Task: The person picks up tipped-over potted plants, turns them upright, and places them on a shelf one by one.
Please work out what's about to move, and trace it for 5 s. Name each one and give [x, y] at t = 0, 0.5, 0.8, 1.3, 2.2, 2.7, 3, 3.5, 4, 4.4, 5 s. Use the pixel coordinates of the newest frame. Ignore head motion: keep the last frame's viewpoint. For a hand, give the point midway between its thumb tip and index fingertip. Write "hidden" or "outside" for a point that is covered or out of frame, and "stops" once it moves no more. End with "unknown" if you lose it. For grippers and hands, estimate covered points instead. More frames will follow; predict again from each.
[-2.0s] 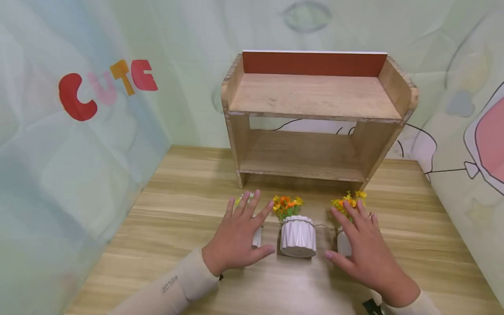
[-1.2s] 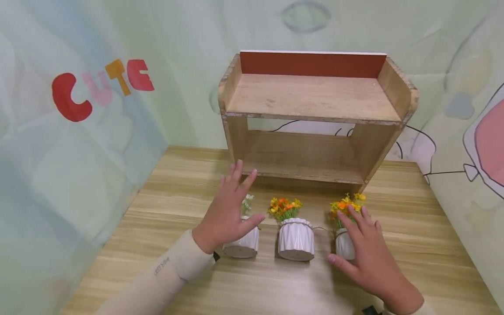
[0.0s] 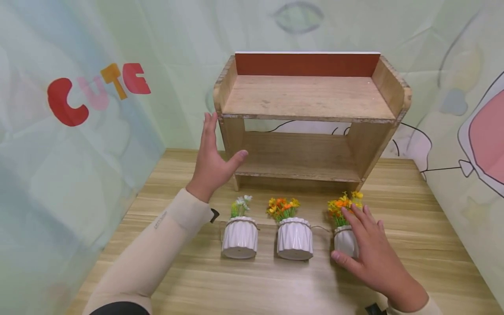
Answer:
left hand: [223, 131] [216, 111] [220, 102] [214, 88] [220, 94] stops
right hand: [325, 229] [325, 230] [326, 232] [329, 232] [346, 218] [349, 224] [348, 228] [344, 232] [345, 230] [345, 228] [345, 226]

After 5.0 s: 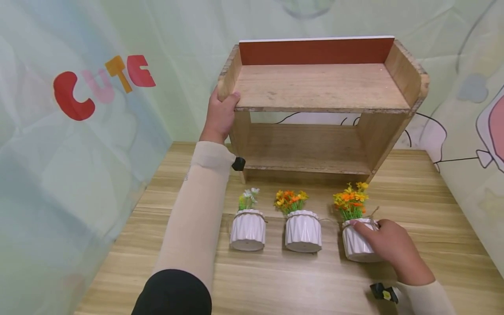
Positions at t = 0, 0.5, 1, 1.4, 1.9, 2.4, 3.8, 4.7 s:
white pot with yellow and orange flowers: [357, 223] [358, 223] [358, 223] [358, 222] [360, 220] [361, 218] [364, 215] [364, 215]

